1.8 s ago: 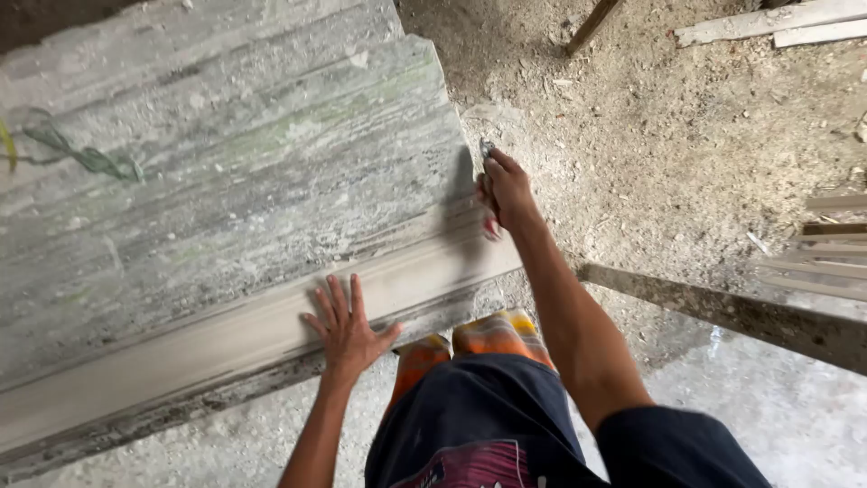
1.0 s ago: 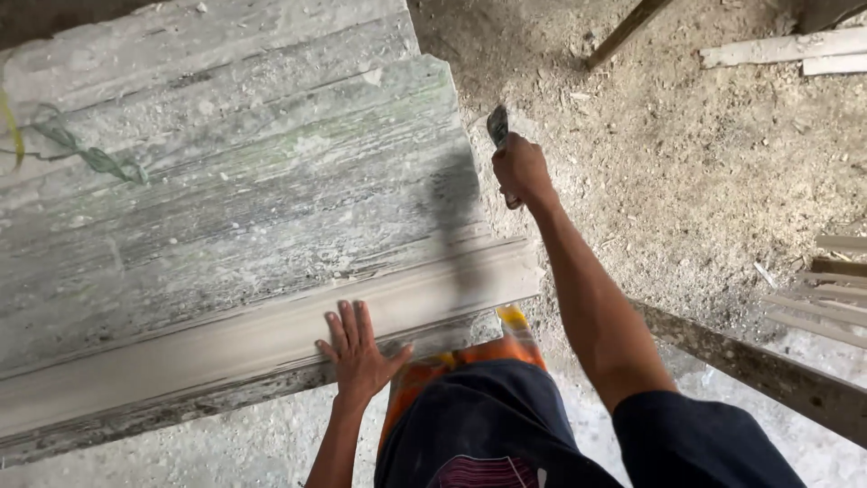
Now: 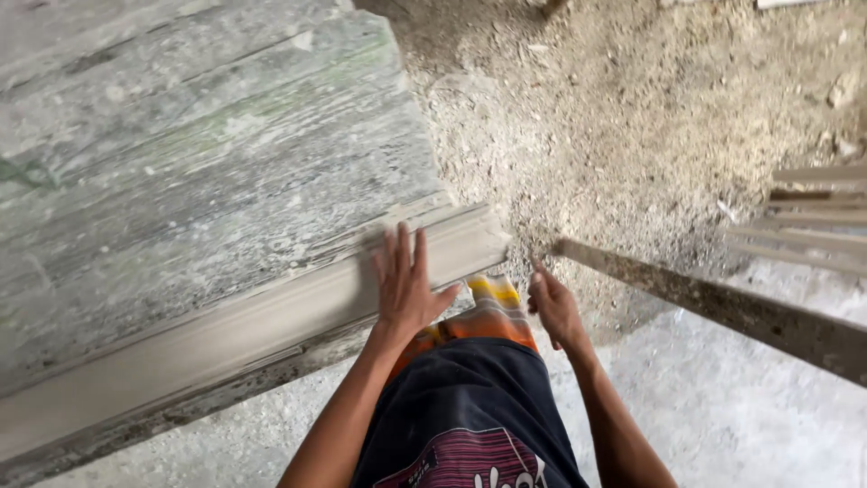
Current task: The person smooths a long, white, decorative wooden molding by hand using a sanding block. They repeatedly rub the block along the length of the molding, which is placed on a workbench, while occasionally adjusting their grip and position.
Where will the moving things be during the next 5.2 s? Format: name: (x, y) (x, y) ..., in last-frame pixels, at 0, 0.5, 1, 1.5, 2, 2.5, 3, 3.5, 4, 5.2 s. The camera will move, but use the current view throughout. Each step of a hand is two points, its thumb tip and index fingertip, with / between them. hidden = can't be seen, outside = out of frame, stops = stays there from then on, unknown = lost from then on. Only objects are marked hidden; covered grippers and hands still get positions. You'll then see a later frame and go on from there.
metal scraper with red handle: (542, 287) (530, 274) (518, 254) (520, 246) (522, 247) (511, 227) (541, 208) (491, 196) (374, 222) (316, 276)
left hand: (459, 289)/(417, 230) (501, 270)/(490, 198) (511, 270)/(488, 199) (505, 275)/(487, 200) (487, 231)/(487, 205) (478, 201)/(478, 206) (519, 155)/(499, 149) (376, 180)/(361, 151) (266, 222)/(221, 203) (216, 315)/(180, 313)
right hand: (538, 272)/(531, 271) (530, 270)/(517, 262) (518, 248)/(509, 241) (519, 232)/(511, 244) (527, 238)/(516, 238) (517, 222)/(507, 232) (537, 195)/(532, 194) (492, 180)/(488, 159) (372, 192)/(376, 188) (299, 284)/(294, 272)

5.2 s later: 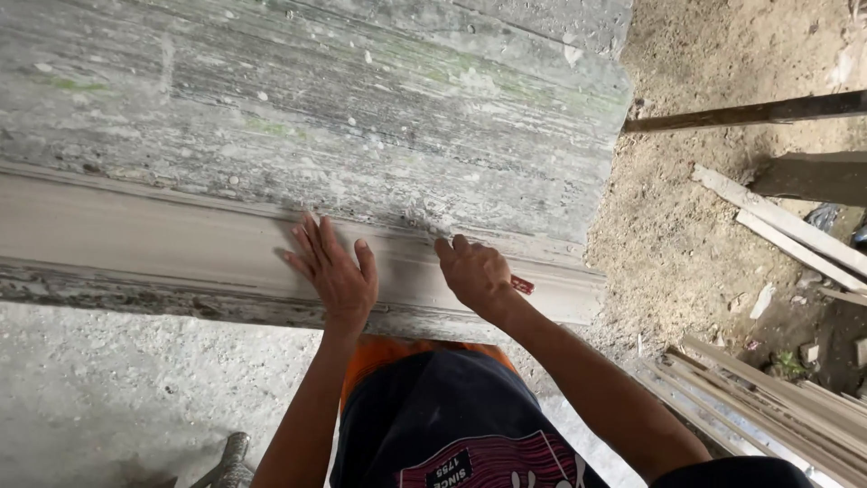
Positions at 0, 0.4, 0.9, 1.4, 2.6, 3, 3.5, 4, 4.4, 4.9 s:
metal scraper with red handle: (474, 262) (496, 252) (702, 309) (456, 227) (607, 254) (526, 238) (596, 234) (481, 234) (673, 271) (623, 218)
left hand: (359, 242)/(321, 218) (365, 248)/(325, 230) (356, 259)/(307, 246) (352, 267)/(300, 262) (353, 269)/(300, 264) (354, 271)/(299, 269) (354, 268)/(298, 264) (353, 267)/(298, 268) (357, 264)/(302, 265) (358, 265)/(304, 259)
right hand: (452, 259)/(449, 244) (504, 261)/(508, 255) (700, 297)/(680, 281) (448, 224)/(470, 237) (566, 259)/(585, 257) (505, 247)/(517, 247) (583, 243)/(579, 233) (473, 237)/(469, 233) (652, 278)/(658, 278) (605, 194)/(607, 214)

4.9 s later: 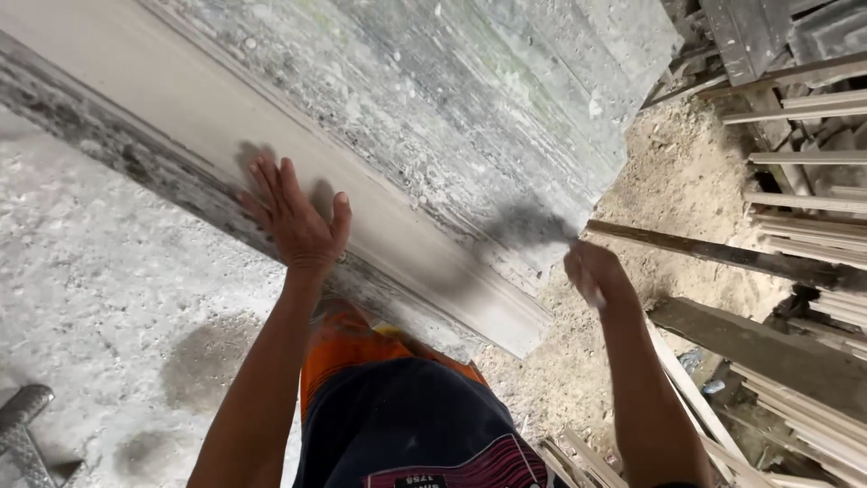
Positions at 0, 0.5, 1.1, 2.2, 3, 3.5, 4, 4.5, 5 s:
metal scraper with red handle: (584, 268) (595, 254) (567, 275) (479, 249) (522, 273) (551, 285) (521, 278) (562, 281) (578, 239)
left hand: (339, 191)/(284, 159) (339, 192)/(284, 158) (360, 201)/(318, 164) (455, 234)/(478, 239) (501, 263)/(517, 262) (535, 281)/(551, 275) (507, 268)/(524, 270) (549, 276)/(565, 278) (589, 235)/(572, 231)
right hand: (576, 241)/(571, 261) (594, 240)/(583, 232) (572, 263)/(567, 257) (461, 360)/(469, 352) (485, 377)/(492, 374) (496, 390)/(499, 388) (497, 397)/(498, 395) stops

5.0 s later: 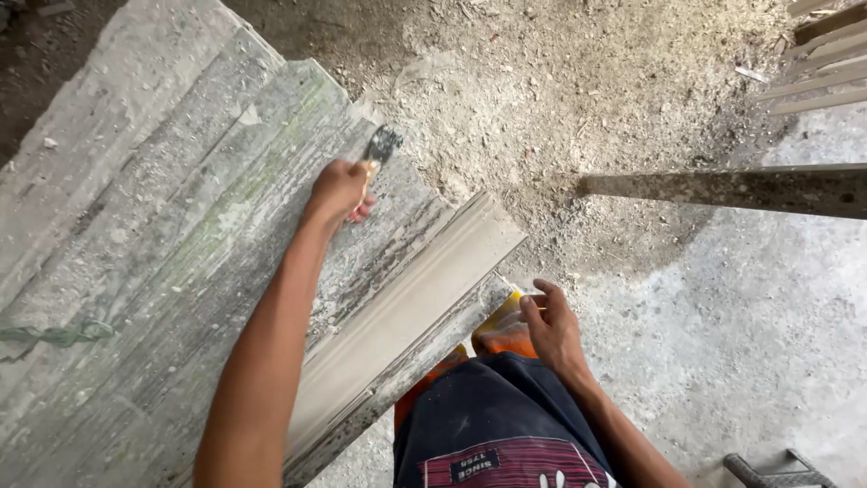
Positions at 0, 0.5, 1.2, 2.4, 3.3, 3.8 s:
metal scraper with red handle: (370, 167) (384, 158) (407, 211) (354, 312) (389, 281) (401, 232)
left hand: (362, 159)/(363, 169) (382, 155)/(371, 158) (397, 231)/(388, 210) (346, 323)/(356, 307) (325, 390)/(302, 415) (333, 381)/(313, 410)
right hand: (524, 299)/(533, 281) (538, 288)/(546, 271) (490, 272)/(490, 258) (475, 302)/(478, 287) (391, 293)/(378, 283) (404, 244)/(411, 231)

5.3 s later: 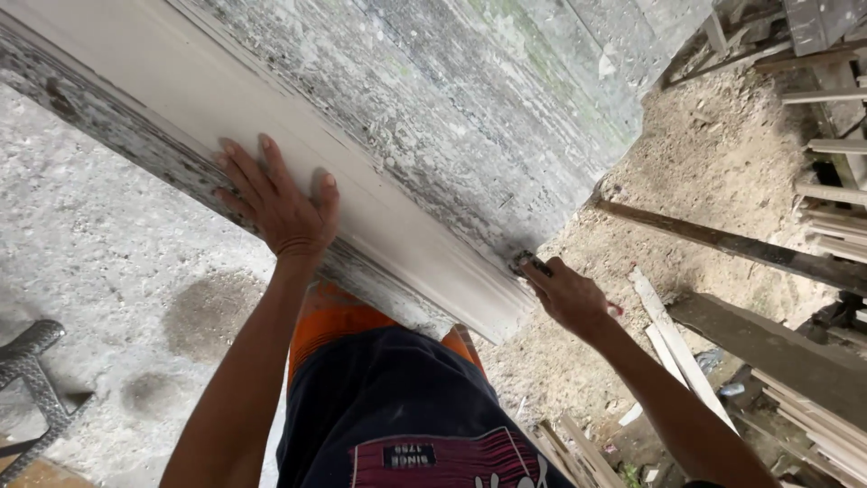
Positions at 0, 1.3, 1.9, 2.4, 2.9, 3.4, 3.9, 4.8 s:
metal scraper with red handle: (558, 282) (527, 256) (534, 264) (542, 270) (473, 204) (550, 272) (576, 281) (530, 226)
right hand: (534, 289)/(523, 270) (503, 260)/(484, 240) (506, 268)/(489, 247) (513, 279)/(499, 258) (449, 193)/(437, 177) (532, 267)/(525, 251) (554, 276)/(525, 261) (521, 220)/(519, 196)

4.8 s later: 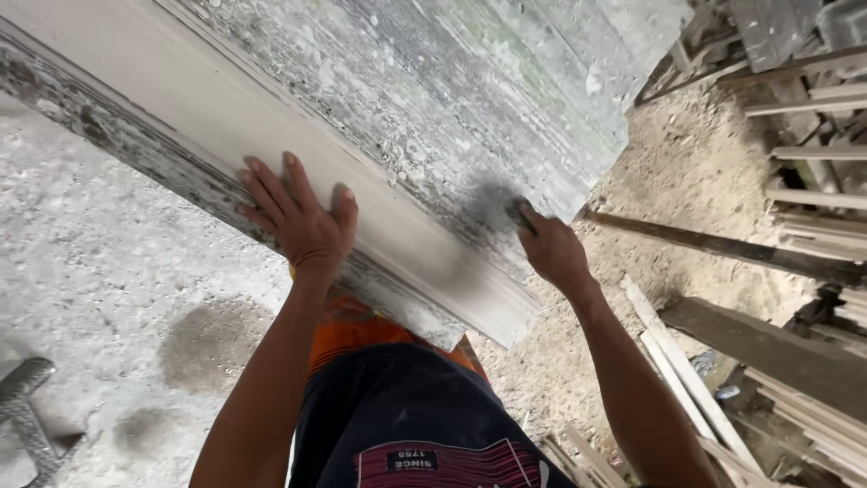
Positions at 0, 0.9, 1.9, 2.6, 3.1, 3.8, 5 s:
metal scraper with red handle: (536, 230) (584, 297) (575, 339) (580, 331) (549, 309) (574, 317) (541, 302)
right hand: (528, 225)/(524, 203) (578, 272)/(570, 268) (571, 345)/(571, 347) (570, 334)/(566, 312) (552, 319)/(553, 306) (571, 318)/(560, 294) (529, 300)/(524, 290)

